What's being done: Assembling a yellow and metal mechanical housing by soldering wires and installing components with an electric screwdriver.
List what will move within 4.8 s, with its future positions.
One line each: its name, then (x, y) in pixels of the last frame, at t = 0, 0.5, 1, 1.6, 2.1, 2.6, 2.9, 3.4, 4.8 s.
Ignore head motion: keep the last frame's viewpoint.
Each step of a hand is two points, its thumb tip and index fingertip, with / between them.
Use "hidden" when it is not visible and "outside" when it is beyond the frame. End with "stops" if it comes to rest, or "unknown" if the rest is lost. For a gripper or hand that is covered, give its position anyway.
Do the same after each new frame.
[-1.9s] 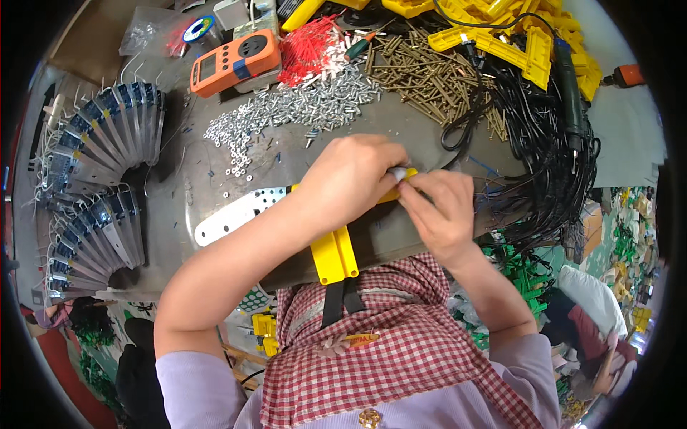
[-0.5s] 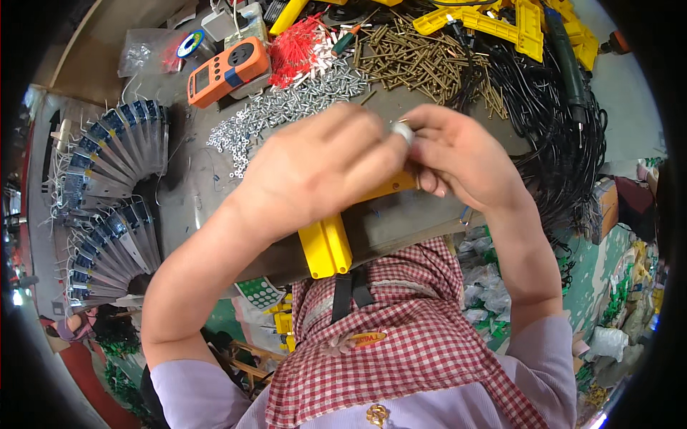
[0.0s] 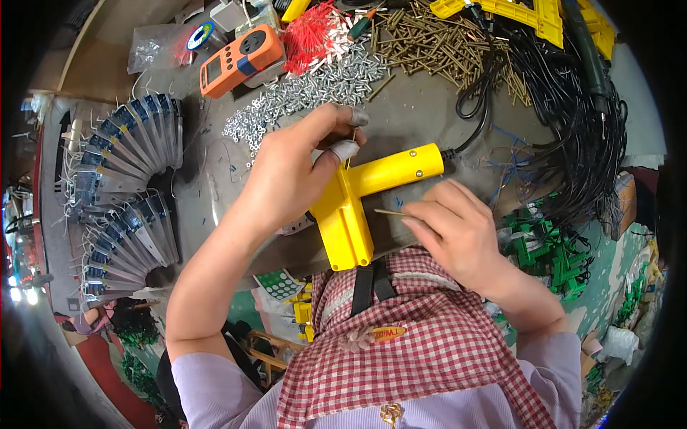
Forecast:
yellow pipe welder with metal plate: (337, 195) (336, 206) (322, 209) (325, 207) (333, 219) (335, 205) (331, 206) (332, 201) (346, 184)
dark green electric screwdriver: (589, 59) (589, 59) (589, 59) (589, 59) (583, 45) (550, 98) (495, 97) (543, 129) (447, 287)
long brass screw: (391, 212) (366, 206) hidden hidden hidden hidden hidden hidden hidden
left hand: (340, 149)/(351, 119) (352, 166)/(376, 140) (362, 176)/(364, 144) (325, 194)/(296, 148) (376, 208)/(379, 164) (395, 192)/(391, 157) (399, 197)/(396, 165) (407, 193)/(395, 168) (363, 204)/(337, 136)
right hand: (414, 225)/(415, 212) (387, 221)/(386, 206) (395, 188)/(393, 160) (388, 202)/(377, 153) (584, 80)/(596, 56) (555, 83)/(529, 12) (431, 133)/(425, 6) (483, 210)/(478, 19) (366, 326)/(376, 179)

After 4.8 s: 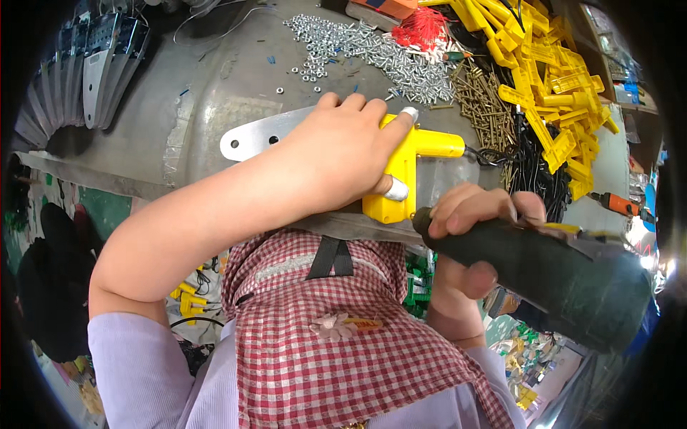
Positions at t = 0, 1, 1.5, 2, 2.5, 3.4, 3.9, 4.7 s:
yellow pipe welder with metal plate: (393, 159) (384, 166) (392, 206) (392, 202) (389, 198) (390, 199) (398, 199) (398, 199)
dark green electric screwdriver: (537, 268) (503, 285) (552, 106) (554, 79) (553, 189) (519, 196) (509, 192) (506, 193)
left hand: (382, 184)/(405, 116) (344, 175)/(395, 134) (370, 214)/(407, 206) (365, 213)/(403, 200) (348, 230)/(399, 160) (352, 220)/(360, 144) (348, 199)/(359, 126) (334, 176)/(337, 167)
right hand: (474, 292)/(531, 189) (433, 329)/(525, 187) (491, 250)/(522, 127) (510, 172)/(478, 132) (586, 223)/(577, 167) (544, 203)/(532, 181) (535, 197)/(523, 173) (531, 199)/(519, 177)

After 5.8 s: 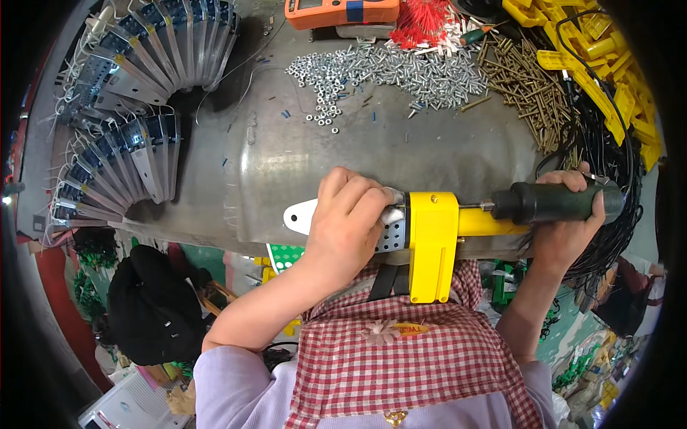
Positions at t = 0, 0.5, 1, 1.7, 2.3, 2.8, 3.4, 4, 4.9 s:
yellow pipe welder with metal plate: (432, 225) (432, 225) (427, 217) (430, 211) stops
dark green electric screwdriver: (556, 203) (556, 204) (555, 199) (557, 190) (564, 229) (555, 233) stops
left hand: (369, 213)/(384, 202) (372, 215)/(380, 207) (373, 198)/(375, 192) (378, 197)/(385, 180) (384, 236)/(391, 162) (381, 212)/(374, 152) (325, 151)/(339, 139) (368, 226)/(365, 228) (380, 234)/(386, 223)
right hand: (597, 196)/(585, 165) (598, 199)/(586, 167) (600, 197)/(588, 167) (606, 191)/(594, 158) (608, 227)/(598, 190) (596, 231)/(588, 191) (597, 228)/(587, 186) (596, 228)/(585, 192) (597, 235)/(588, 197)

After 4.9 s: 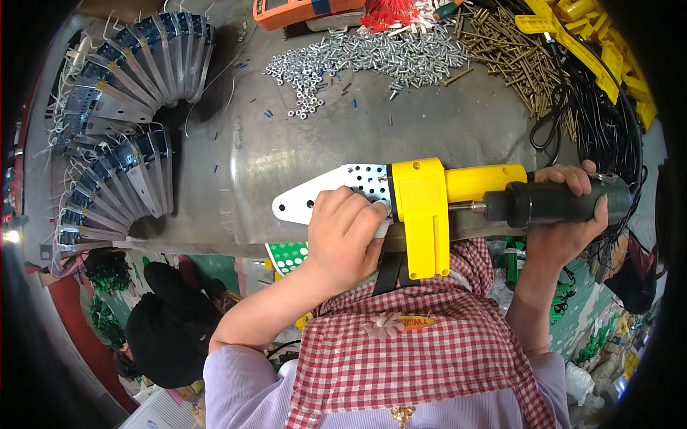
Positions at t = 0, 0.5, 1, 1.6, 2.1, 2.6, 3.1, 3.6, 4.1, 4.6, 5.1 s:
yellow pipe welder with metal plate: (419, 195) (414, 202) (198, 155) (196, 161) (192, 159) (192, 159) (192, 159) (196, 158) (142, 245) hidden hidden
dark green electric screwdriver: (556, 203) (641, 134) (631, 134) stops
left hand: (377, 225)/(381, 212) (353, 232)/(351, 206) (197, 198)/(198, 189) (199, 195)/(205, 181) (251, 266)/(245, 257) (318, 262)/(314, 246) (281, 257)/(273, 255) (247, 218)/(220, 211) (146, 220)/(118, 191) (255, 287)/(250, 283) (168, 207)/(150, 207)

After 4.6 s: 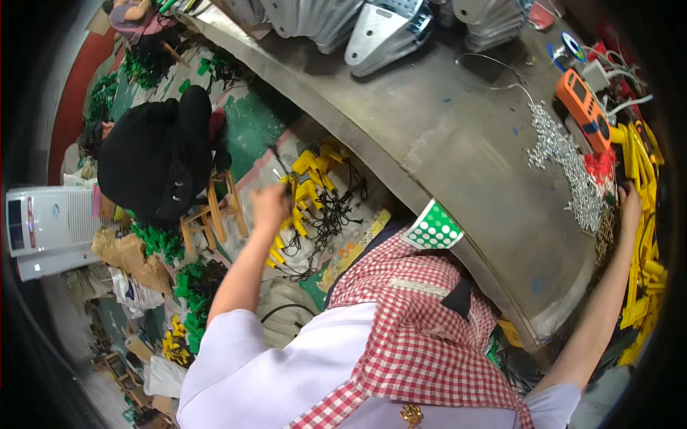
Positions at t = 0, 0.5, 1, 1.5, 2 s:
metal heating plate with white wires: (384, 34) (384, 34) (465, 203) (470, 204) (465, 203)
black plastic ring: hidden (536, 253) (543, 265) (535, 265) (514, 256)
left hand: (284, 197)/(283, 190) (354, 68)/(344, 46) (450, 212)/(488, 192) (518, 261)/(536, 257) (501, 261)/(540, 237)
right hand: (623, 187)/(626, 184) (528, 278)/(537, 262) (527, 284)/(545, 278) (520, 280)/(553, 255) (568, 223)/(572, 201)

